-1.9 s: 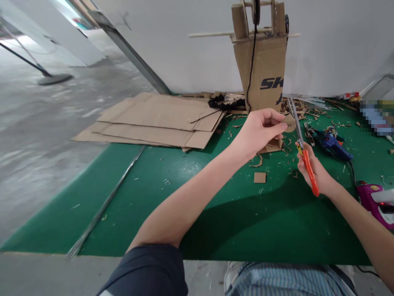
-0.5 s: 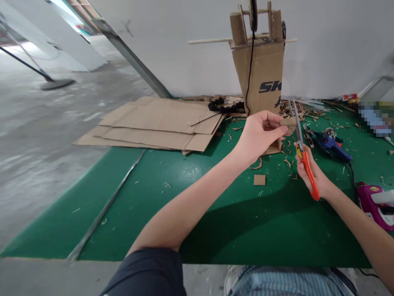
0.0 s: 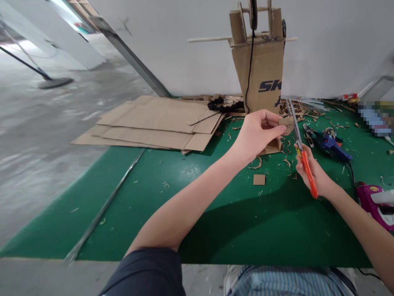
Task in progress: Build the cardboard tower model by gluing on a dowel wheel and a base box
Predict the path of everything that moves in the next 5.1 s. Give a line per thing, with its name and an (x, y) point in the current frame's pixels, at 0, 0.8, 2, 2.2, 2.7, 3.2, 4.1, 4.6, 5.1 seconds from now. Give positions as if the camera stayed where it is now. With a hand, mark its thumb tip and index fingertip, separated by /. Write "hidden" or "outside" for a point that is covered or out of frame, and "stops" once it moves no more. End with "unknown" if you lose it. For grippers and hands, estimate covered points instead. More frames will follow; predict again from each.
scissors with orange and yellow handles: (301, 149) (300, 148) (301, 151) (300, 151) (299, 151) (307, 145) (322, 142) (309, 144) (301, 150)
small cardboard disc: (286, 126) (285, 126) (285, 127) (285, 129) (284, 129) (285, 129) (295, 153) (284, 115) (288, 119)
left hand: (285, 129)/(280, 123) (283, 129)/(281, 123) (281, 126)/(279, 114) (282, 128)/(280, 113) (281, 129)/(278, 115) (282, 129)/(279, 116) (293, 158)/(290, 154) (284, 121)/(279, 120) (289, 120)/(284, 119)

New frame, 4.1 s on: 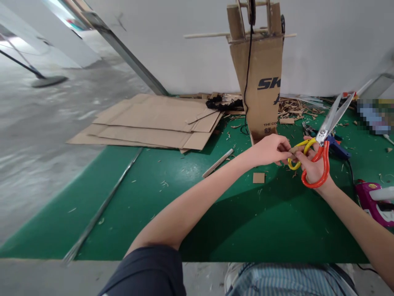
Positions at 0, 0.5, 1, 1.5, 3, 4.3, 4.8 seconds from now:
scissors with orange and yellow handles: (321, 140) (308, 142) (301, 148) stops
small cardboard disc: (294, 151) (283, 113) (287, 117) (288, 118) (287, 119) stops
left hand: (292, 156)/(290, 153) (284, 119)/(278, 118) (288, 118)/(283, 118) (288, 122)/(285, 122) (287, 122)/(283, 124) (284, 121)/(281, 118) (283, 120)/(284, 120)
right hand: (296, 151)/(303, 139) (293, 162)/(297, 140) (287, 170)/(292, 139) (289, 166)/(290, 143) (292, 166)/(290, 146) (293, 163)/(291, 147) (293, 166)/(289, 150)

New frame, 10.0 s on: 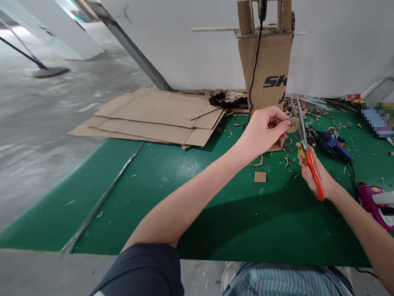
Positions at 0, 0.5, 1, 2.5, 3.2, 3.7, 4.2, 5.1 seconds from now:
small cardboard disc: (292, 124) (291, 126) (290, 125) (286, 113) (289, 110) (293, 115) stops
left hand: (289, 123)/(289, 127) (289, 125)/(289, 128) (288, 123)/(288, 127) (283, 113)/(280, 113) (284, 114)/(279, 117) (289, 120)/(285, 122) (293, 124)/(289, 127) (290, 124)/(286, 126)

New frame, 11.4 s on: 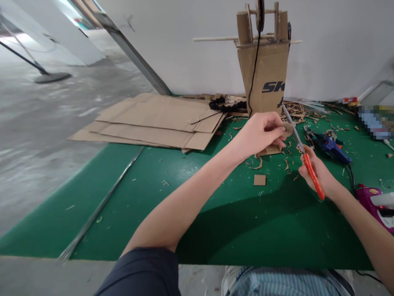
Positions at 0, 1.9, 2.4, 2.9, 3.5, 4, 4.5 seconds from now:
scissors with orange and yellow handles: (303, 151) (301, 153) (316, 141) (316, 141) (309, 148) (301, 154) (301, 153)
small cardboard disc: (286, 129) (285, 131) (300, 146) (296, 155) (290, 131) (288, 125) (287, 126)
left hand: (287, 130)/(283, 134) (283, 132)/(282, 135) (297, 144)/(293, 148) (292, 165)/(302, 155) (292, 136)/(284, 130) (288, 128)/(283, 130) (290, 129)/(284, 133)
right hand: (293, 168)/(294, 150) (291, 167)/(292, 153) (305, 152)/(301, 146) (297, 157)/(301, 144) unknown

